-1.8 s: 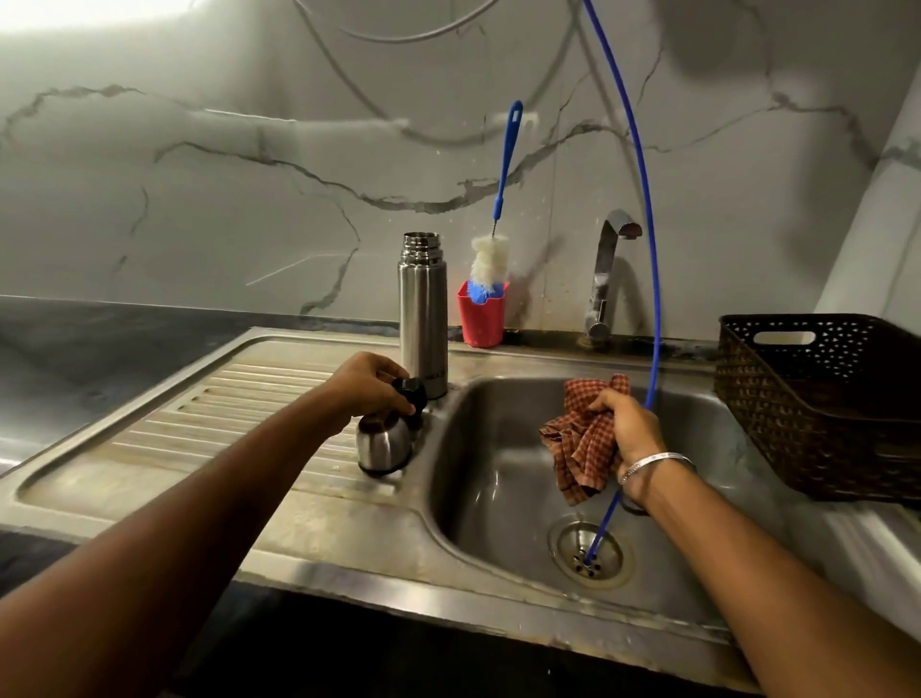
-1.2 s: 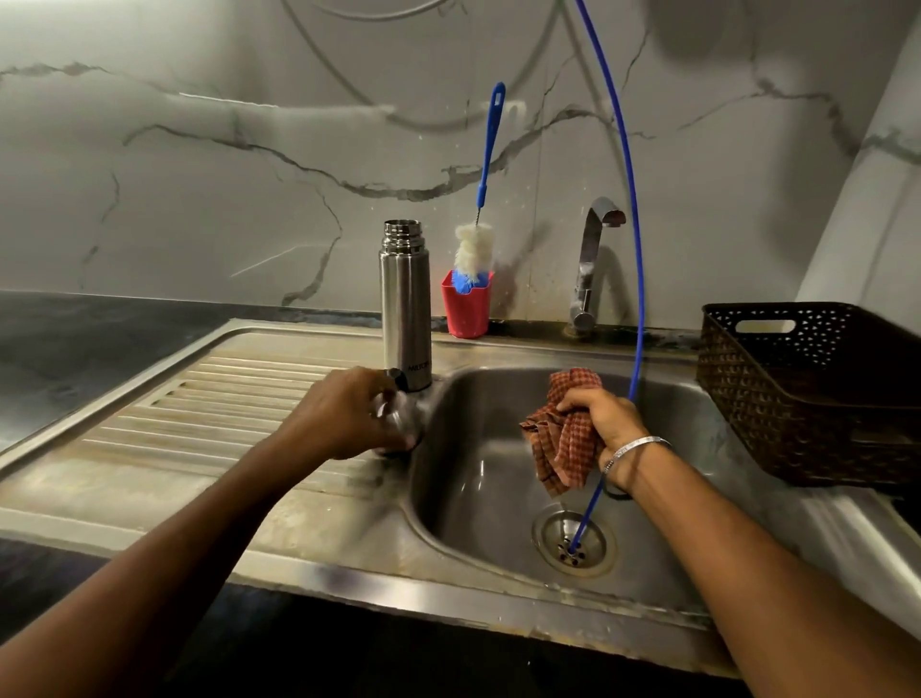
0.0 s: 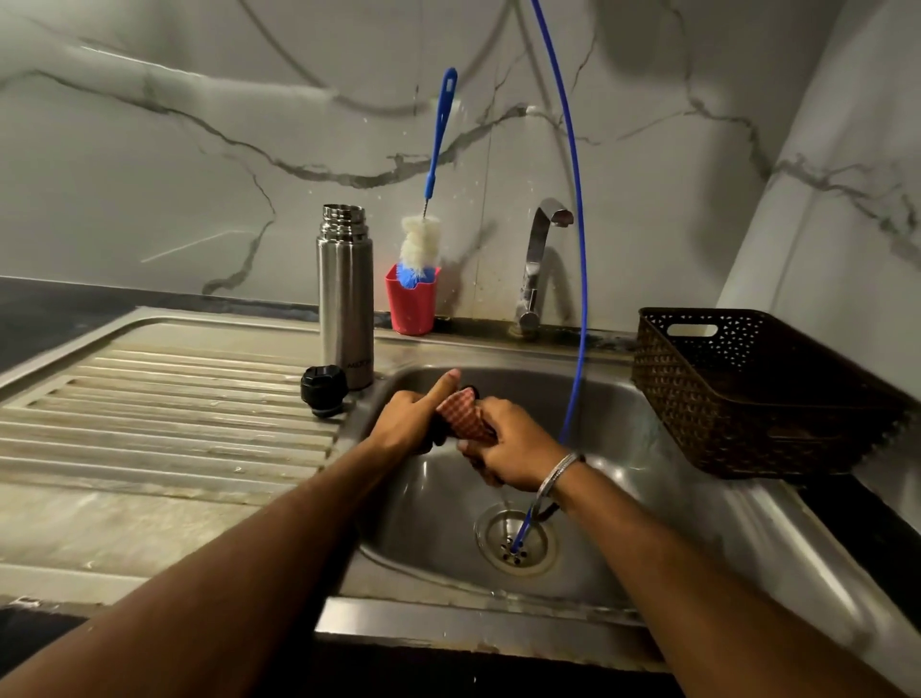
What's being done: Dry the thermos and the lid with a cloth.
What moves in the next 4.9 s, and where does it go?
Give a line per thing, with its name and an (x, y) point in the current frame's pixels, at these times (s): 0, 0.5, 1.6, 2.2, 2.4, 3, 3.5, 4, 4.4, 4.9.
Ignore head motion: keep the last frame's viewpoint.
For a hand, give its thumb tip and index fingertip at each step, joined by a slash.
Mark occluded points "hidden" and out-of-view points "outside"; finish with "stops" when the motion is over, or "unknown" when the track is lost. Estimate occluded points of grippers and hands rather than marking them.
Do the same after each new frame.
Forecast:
steel cup lid: (448, 412) (487, 372) (480, 383) (452, 401) (475, 372) (488, 381) (493, 418) (470, 404) (482, 389) (514, 389)
red checkered cloth: (466, 417) (516, 411) (524, 420) (487, 439) (515, 408) (533, 417) (546, 430) (491, 390) (498, 402) (526, 407)
left hand: (458, 370)/(449, 431) (489, 392)/(487, 346) (490, 391)/(485, 379) (467, 361)/(462, 399) (481, 381)/(484, 382) (499, 407)/(489, 346) (475, 389)/(495, 393) (473, 391)/(485, 393) (477, 363)/(504, 372) (452, 329)/(520, 369)
right hand: (456, 441)/(457, 429) (500, 380)/(493, 379) (495, 429)/(491, 419) (471, 410)/(461, 401) (499, 377)/(482, 370) (504, 367)/(484, 368) (512, 406)/(509, 405) (481, 406)/(479, 356) (510, 348)/(487, 349) (552, 351)/(519, 378)

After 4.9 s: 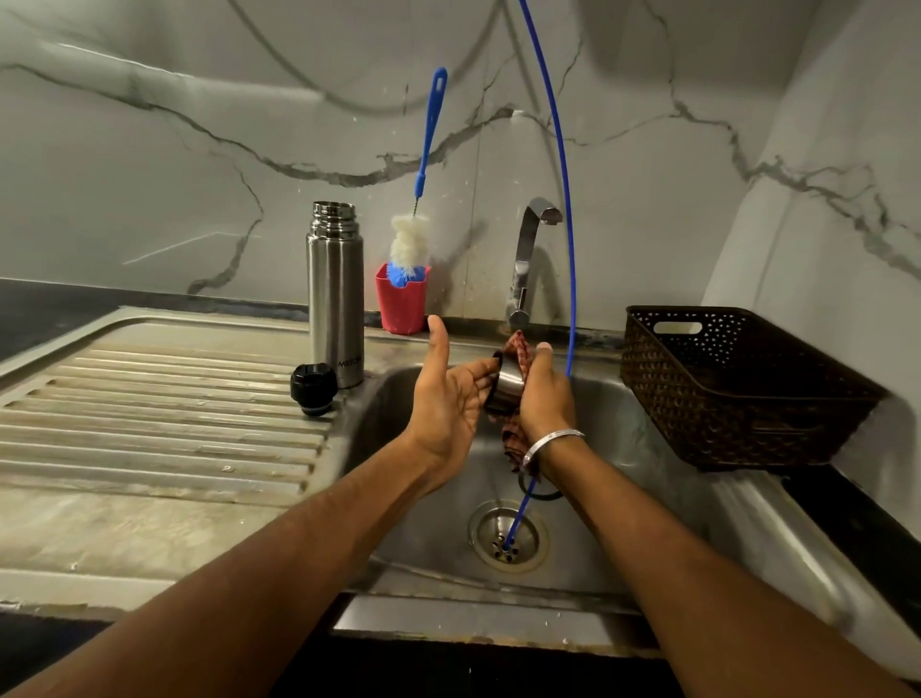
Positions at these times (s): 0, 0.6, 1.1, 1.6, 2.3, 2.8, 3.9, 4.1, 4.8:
steel cup lid: (505, 384) (490, 379) (472, 390) (513, 385) (500, 406) (510, 388) (637, 294) (650, 311) (346, 369)
red checkered cloth: (517, 403) (505, 375) (478, 376) (512, 427) (517, 433) (525, 431) (707, 330) (718, 357) (729, 381)
left hand: (443, 324)/(510, 365) (451, 331)/(529, 370) (411, 317)/(510, 369) (468, 330)/(534, 370) (451, 345)/(523, 391) (502, 394)/(488, 365) (660, 317)/(623, 285) (675, 331)/(636, 305) (370, 392)/(351, 363)
right hand: (542, 347)/(509, 374) (520, 349)/(504, 356) (483, 357)/(480, 349) (536, 357)/(505, 378) (526, 349)/(504, 388) (539, 346)/(507, 372) (731, 293)/(731, 274) (746, 339)/(759, 337) (360, 375)/(366, 367)

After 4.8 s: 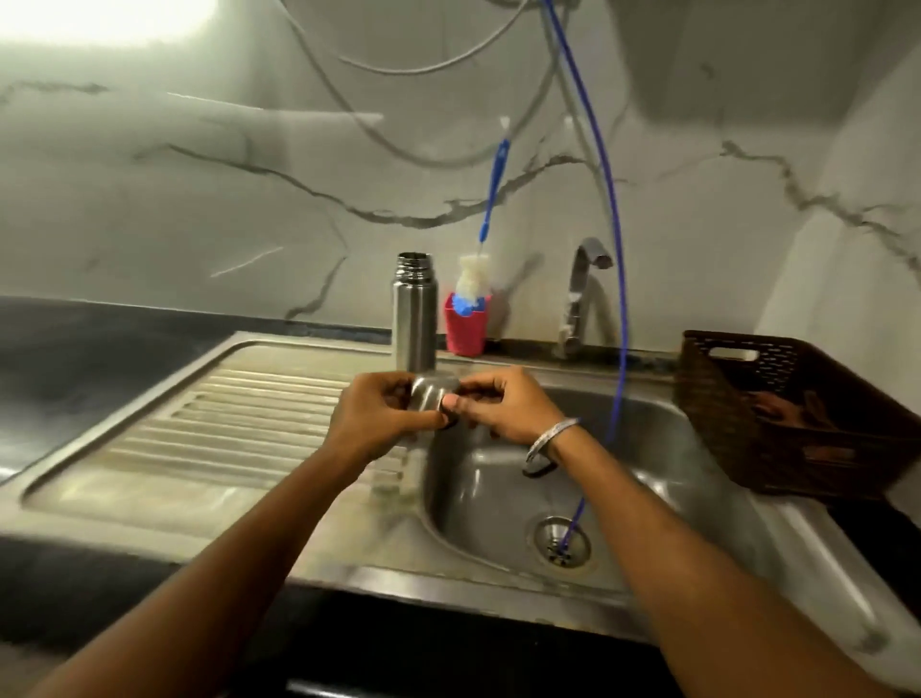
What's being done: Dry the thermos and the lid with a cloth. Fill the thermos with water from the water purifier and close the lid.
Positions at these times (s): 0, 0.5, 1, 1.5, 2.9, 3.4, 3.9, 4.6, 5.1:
steel thermos bottle: (414, 322) (414, 322) (421, 330) (537, 252) outside outside outside outside outside
steel cup lid: (433, 397) (384, 435) (388, 440) (388, 440) hidden hidden hidden hidden hidden
left hand: (455, 418)/(438, 393) (399, 459)/(376, 422) (421, 288)/(412, 291) (533, 170)/(543, 192) outside outside outside outside outside
right hand: (446, 403)/(449, 395) (386, 447)/(400, 434) (402, 306)/(440, 277) (516, 192)/(558, 171) outside outside outside outside outside

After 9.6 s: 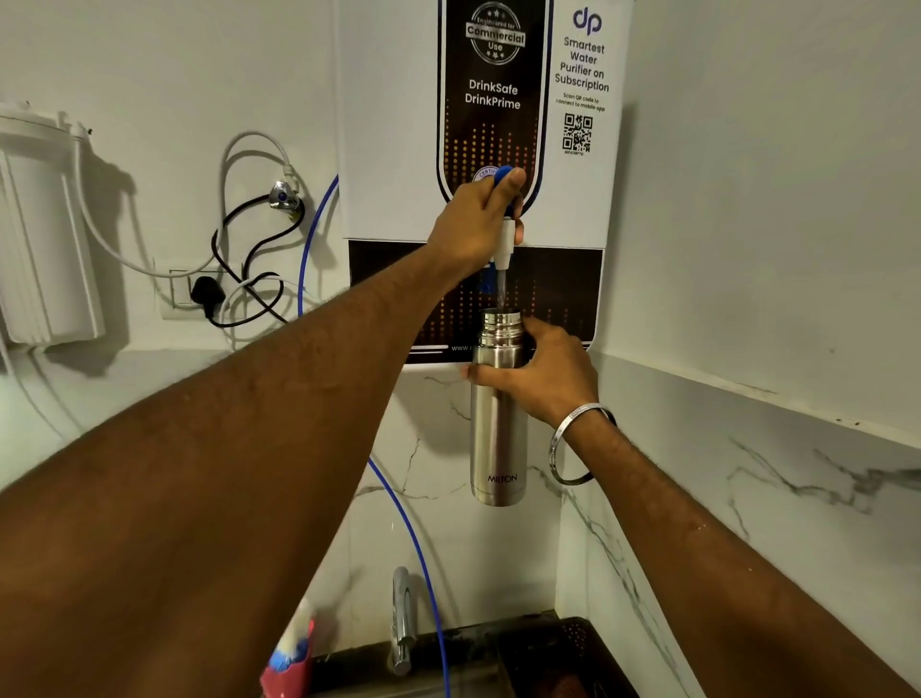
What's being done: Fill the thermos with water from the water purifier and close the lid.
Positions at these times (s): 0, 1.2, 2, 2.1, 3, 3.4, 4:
steel thermos bottle: (499, 409) outside outside outside outside outside outside
black thermos stopper: hidden outside outside outside outside outside (380, 697)
left hand: (519, 171)/(519, 208) outside outside/(359, 686) outside/(365, 684) outside/(387, 686) outside/(402, 656) outside/(376, 625)
right hand: (463, 364)/(499, 333) outside outside outside outside outside outside/(392, 669)

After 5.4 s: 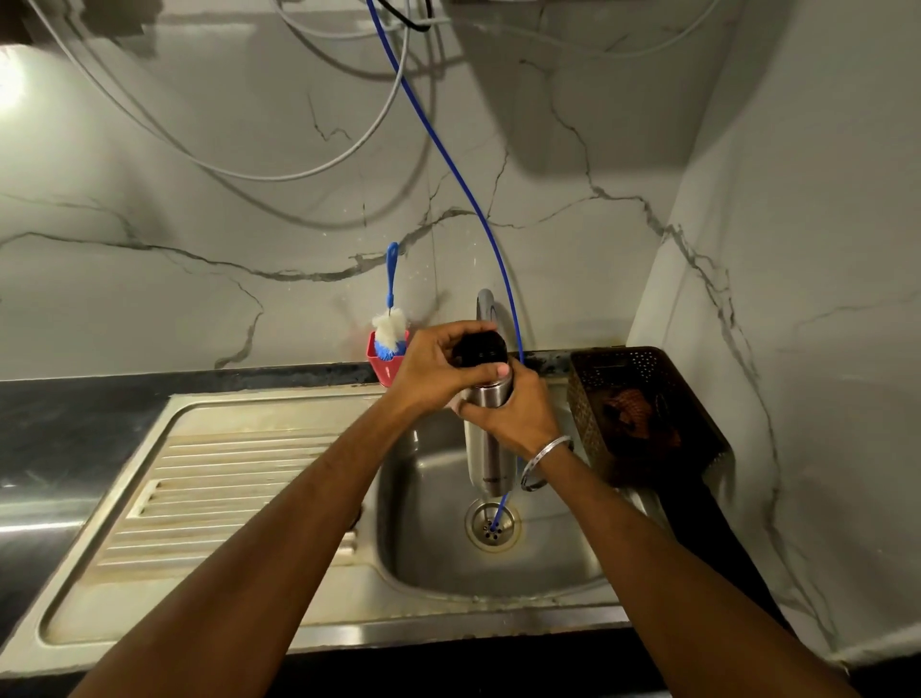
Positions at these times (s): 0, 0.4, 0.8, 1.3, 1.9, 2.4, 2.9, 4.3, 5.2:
steel thermos bottle: (488, 432) (483, 435) (482, 429) (464, 434) (464, 451) (475, 447) (472, 432) (467, 427) (427, 433)
black thermos stopper: (479, 351) (478, 349) (468, 340) (455, 358) (452, 377) (464, 374) hidden hidden hidden
steel cup lid: (336, 510) (336, 510) (336, 510) (336, 510) (364, 438) (390, 371) (455, 354) (457, 348) (418, 365)
left hand: (499, 371)/(490, 328) (520, 358)/(510, 343) (514, 344)/(491, 305) (478, 391)/(501, 321) (351, 516)/(364, 478) (423, 379)/(400, 353) (475, 376)/(470, 282) (464, 373)/(448, 302) (451, 385)/(439, 346)
right hand: (455, 408)/(477, 372) (449, 415)/(464, 365) (445, 400)/(468, 359) (428, 412)/(447, 365) (426, 429)/(447, 398) (437, 427)/(460, 395) (432, 410)/(454, 378) (432, 400)/(452, 369) (409, 451)/(414, 391)

